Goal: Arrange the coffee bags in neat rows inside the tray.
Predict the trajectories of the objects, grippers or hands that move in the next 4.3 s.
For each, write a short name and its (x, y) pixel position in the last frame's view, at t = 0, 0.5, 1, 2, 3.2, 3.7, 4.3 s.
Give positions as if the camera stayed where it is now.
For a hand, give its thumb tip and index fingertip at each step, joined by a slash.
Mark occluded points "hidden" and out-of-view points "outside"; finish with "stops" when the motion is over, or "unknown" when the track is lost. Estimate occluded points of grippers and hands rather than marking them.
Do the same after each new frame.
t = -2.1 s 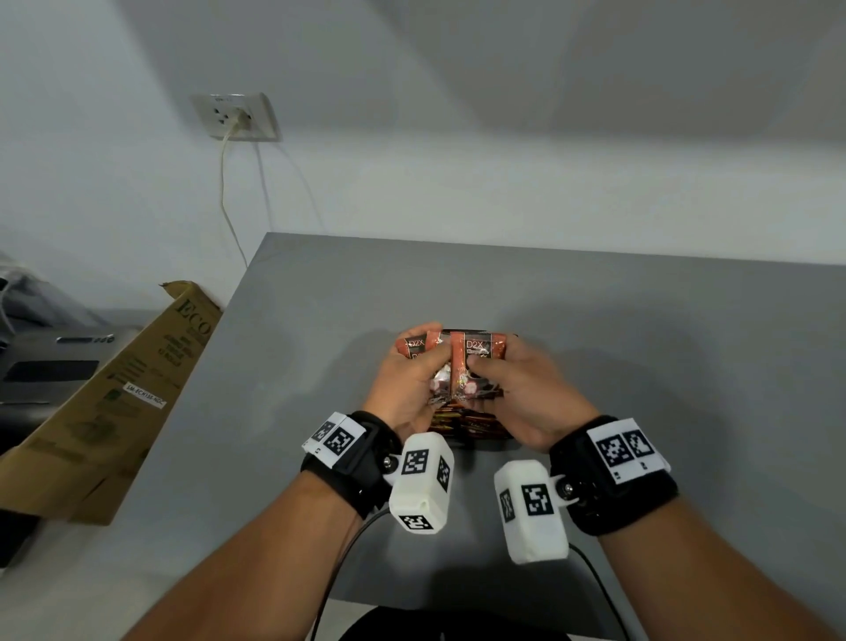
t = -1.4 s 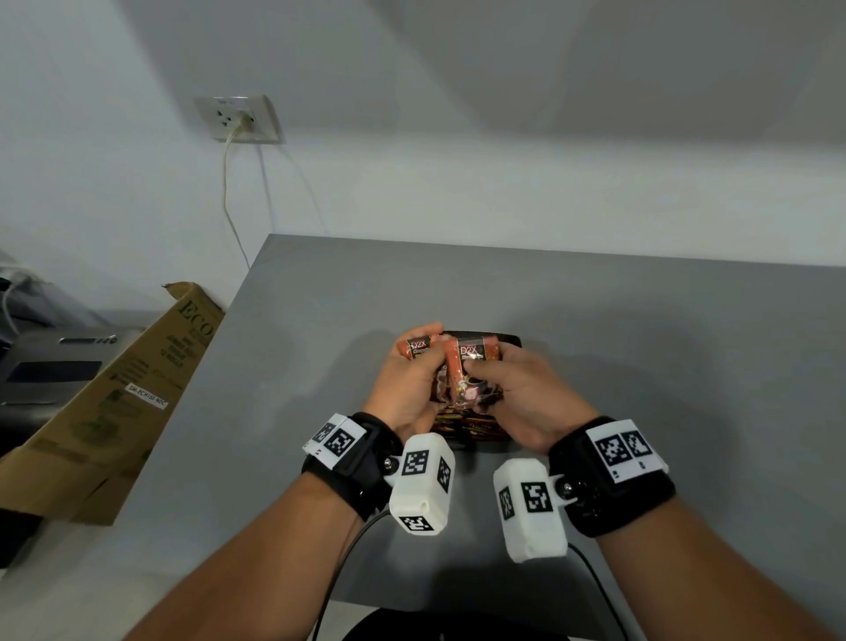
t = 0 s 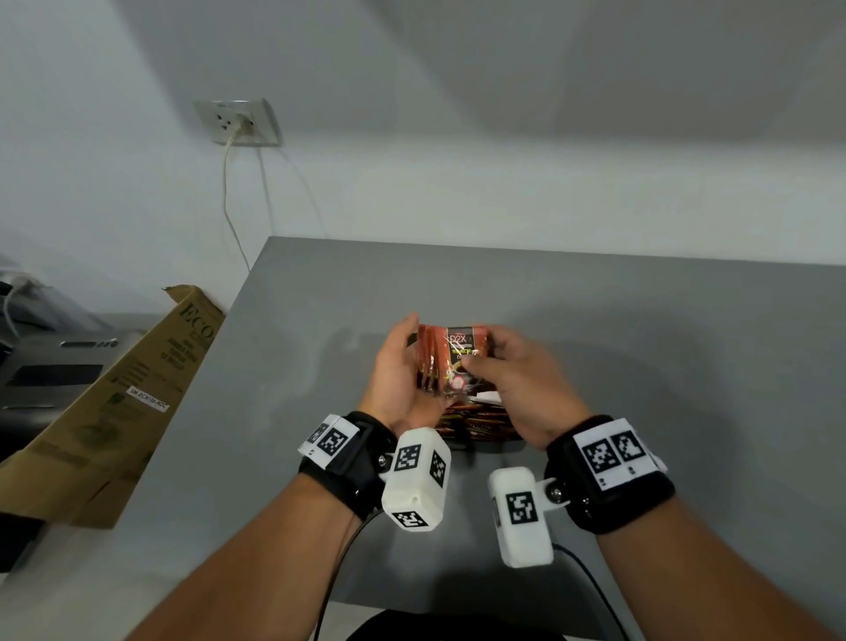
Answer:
bunch of orange coffee bags: (451, 358) (443, 368) (440, 369) (376, 351) (371, 331) (365, 339) (402, 340)
left hand: (425, 325)/(469, 335) (458, 372)/(472, 340) (454, 362)/(469, 344) (402, 343)/(391, 321) (401, 337)/(384, 314) (395, 346)/(380, 324) (426, 350)/(408, 309)
right hand: (464, 360)/(455, 336) (442, 418)/(425, 310) (430, 417)/(413, 336) (515, 327)/(500, 333) (476, 324)/(460, 330) (475, 329)/(462, 333) (430, 313)/(418, 305)

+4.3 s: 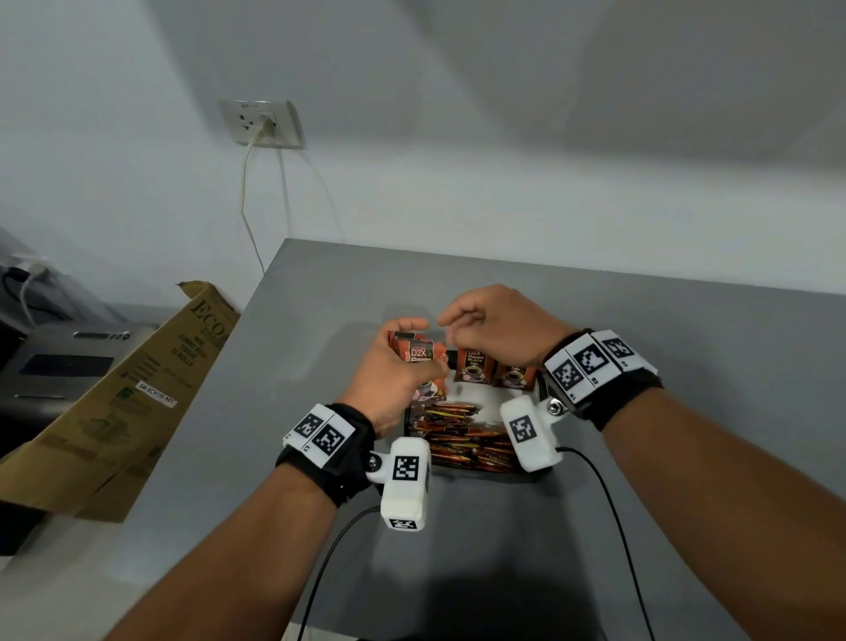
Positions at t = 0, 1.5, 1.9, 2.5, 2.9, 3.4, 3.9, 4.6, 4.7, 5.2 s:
bunch of orange coffee bags: (420, 362) (375, 370) (374, 342) (363, 353) (390, 362) (361, 350) (360, 358) (399, 342) (395, 337) (383, 355)
orange coffee bag: hidden hidden (426, 346) (433, 366) (432, 366) hidden hidden hidden hidden hidden
orange coffee bag: hidden hidden hidden hidden hidden hidden hidden (426, 350) (450, 340) (473, 366)
left hand: (445, 374)/(427, 329) (395, 381)/(381, 341) (408, 343)/(390, 323) (385, 364)/(378, 338) (404, 371)/(394, 335) (387, 354)/(376, 333) (383, 365)/(374, 343) (436, 365)/(416, 323) (432, 350)/(416, 320) (406, 371)/(400, 346)
right hand: (452, 336)/(438, 326) (449, 329)/(438, 328) (445, 326)/(434, 327) (456, 348)/(443, 354) (440, 338)/(434, 339) (458, 344)/(446, 348) (457, 353)/(447, 359) (437, 340)/(429, 335) (461, 326)/(454, 323) (499, 352)/(479, 357)

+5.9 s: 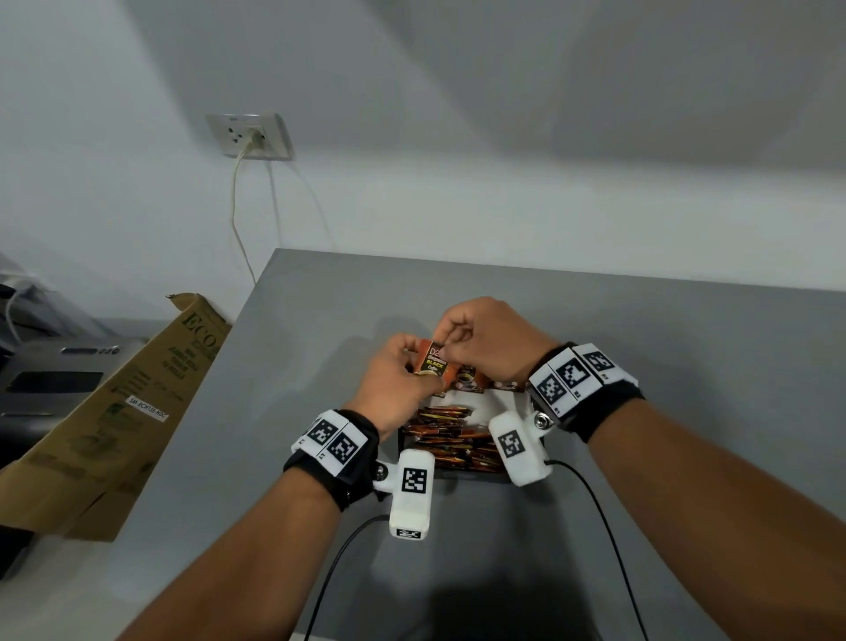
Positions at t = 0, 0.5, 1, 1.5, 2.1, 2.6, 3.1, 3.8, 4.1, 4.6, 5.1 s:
bunch of orange coffee bags: hidden hidden hidden hidden (423, 400) (438, 368) (439, 378) (435, 362) (447, 364) (444, 379) (437, 363)
orange coffee bag: (435, 362) (465, 376) (465, 373) stops
left hand: (448, 384)/(431, 353) (400, 382)/(398, 365) (405, 390)/(402, 375) (426, 417)/(413, 393) (422, 412)/(405, 388) (443, 372)/(431, 350) (451, 389)/(469, 367) (439, 359)/(449, 336) (455, 367)/(447, 347) (448, 353)/(443, 353) (443, 374)/(424, 344)
right hand: (444, 352)/(436, 344) (489, 361)/(468, 366) (477, 352)/(463, 358) (440, 406)/(438, 401) (438, 406)/(435, 397) (454, 359)/(438, 360) (432, 419)/(420, 341) (480, 350)/(484, 344) (473, 358)/(470, 345) (469, 381)/(474, 376) (510, 367)/(503, 351)

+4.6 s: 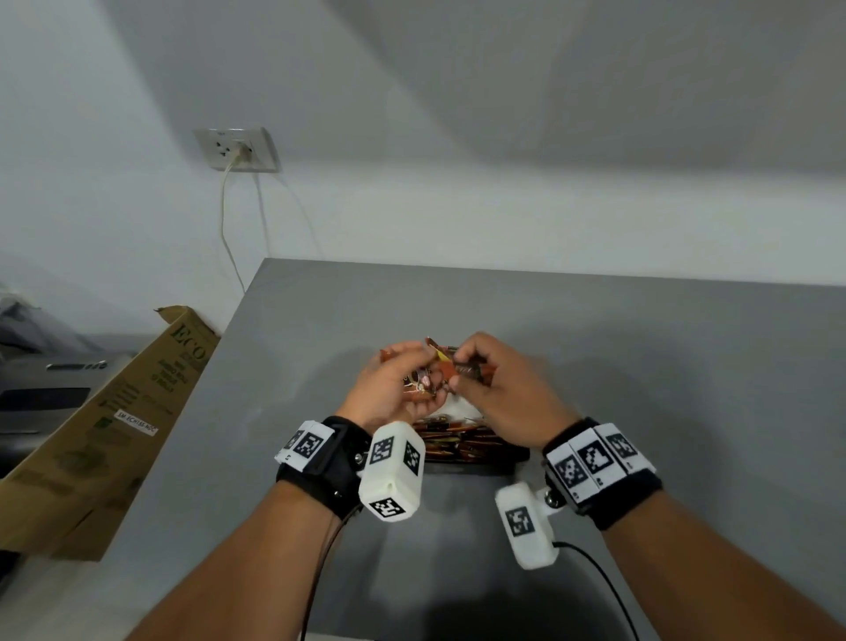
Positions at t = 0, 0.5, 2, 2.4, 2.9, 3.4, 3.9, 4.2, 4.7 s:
bunch of orange coffee bags: (430, 374) (424, 360) (424, 369) (451, 369) (434, 376) (440, 369) (399, 359) (383, 361) (393, 371)
orange coffee bag: hidden hidden hidden hidden hidden hidden (479, 335) (494, 367) (493, 370)
left hand: (433, 349)/(429, 350) (429, 370)/(411, 342) (430, 378)/(419, 351) (428, 344)/(447, 350) (440, 366)/(457, 358) (442, 380)/(447, 350) (432, 358)/(410, 326) (406, 367)/(392, 337) (414, 389)/(406, 353)
right hand: (454, 375)/(458, 370) (492, 360)/(484, 345) (482, 353)/(467, 348) (453, 361)/(435, 354) (415, 411)/(431, 320) (422, 404)/(422, 332) (498, 328)/(495, 326) (516, 357)/(502, 357) (511, 359)/(506, 358)

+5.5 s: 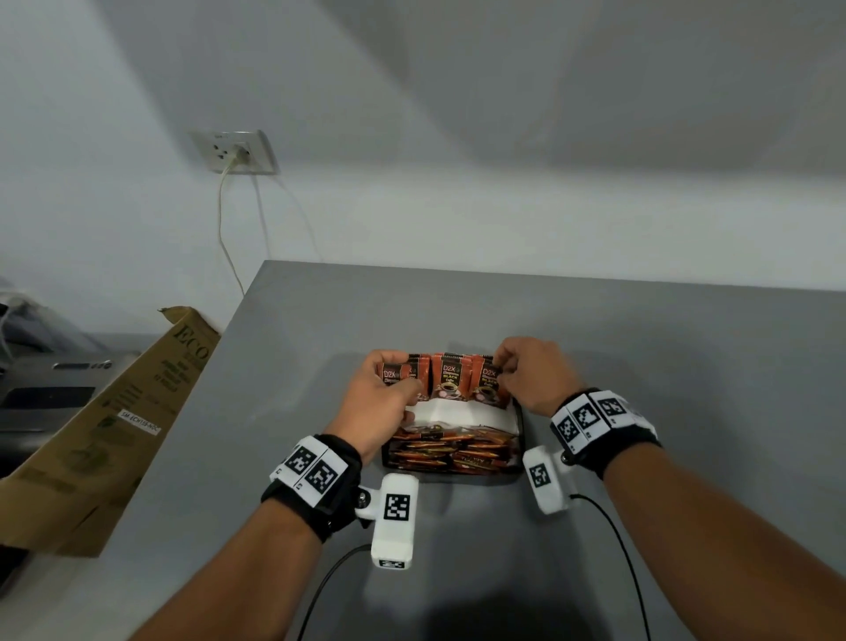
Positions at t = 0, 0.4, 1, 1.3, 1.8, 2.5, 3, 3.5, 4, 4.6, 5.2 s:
bunch of orange coffee bags: (395, 377) (390, 384) (429, 382) (404, 381) (417, 401) hidden hidden hidden hidden hidden hidden
bunch of orange coffee bags: hidden hidden hidden hidden hidden hidden hidden hidden (465, 432) (447, 381) (431, 367)
orange coffee bag: hidden hidden (461, 387) (492, 386) (488, 392) (491, 397) (495, 406) stops
left hand: (418, 383)/(408, 356) (404, 399)/(408, 370) (466, 405)/(457, 372) (415, 401)/(421, 371) (426, 412)/(427, 382) (419, 399)/(417, 382) (431, 435)/(435, 404) (429, 423)/(446, 410) (441, 421)/(449, 420) (459, 367)/(477, 363) (445, 375)/(442, 349)
right hand: (506, 376)/(495, 370) (506, 376)/(500, 365) (473, 385)/(466, 380) (503, 379)/(495, 373) (499, 370)/(503, 361) (505, 388)/(496, 380) (473, 429)/(476, 412) (483, 436)/(475, 423) (486, 427)/(480, 424) (455, 380)/(451, 353) (438, 383)/(450, 329)

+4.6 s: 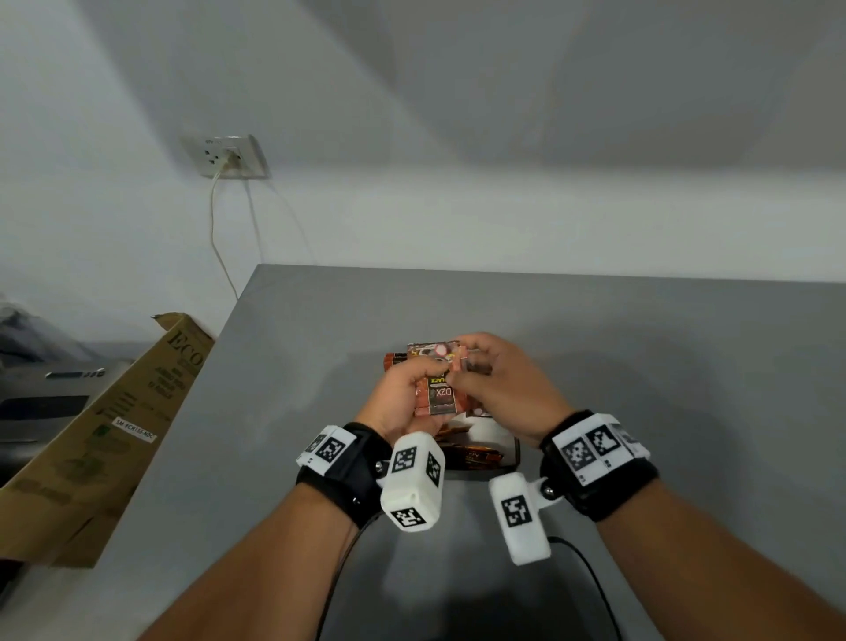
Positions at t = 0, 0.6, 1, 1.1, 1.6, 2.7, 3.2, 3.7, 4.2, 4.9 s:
bunch of orange coffee bags: (440, 378) (424, 364) (413, 372) (415, 371) (416, 372) (419, 387) (410, 403) (424, 380) (424, 378) (417, 383)
left hand: (452, 364)/(469, 359) (438, 372)/(435, 346) (418, 370)/(424, 338) (426, 360)/(432, 345) (418, 353)/(424, 345) (427, 380)/(432, 350) (411, 349)/(438, 380) (423, 374)/(429, 349) (437, 397)/(429, 352) (413, 379)/(420, 357)
right hand: (448, 377)/(444, 350) (431, 380)/(442, 326) (481, 358)/(478, 323) (471, 364)/(464, 329) (470, 347)/(478, 342) (479, 345)/(469, 337) (456, 364)/(460, 363) (459, 366)/(448, 351) (456, 370)/(448, 355) (493, 354)/(480, 345)

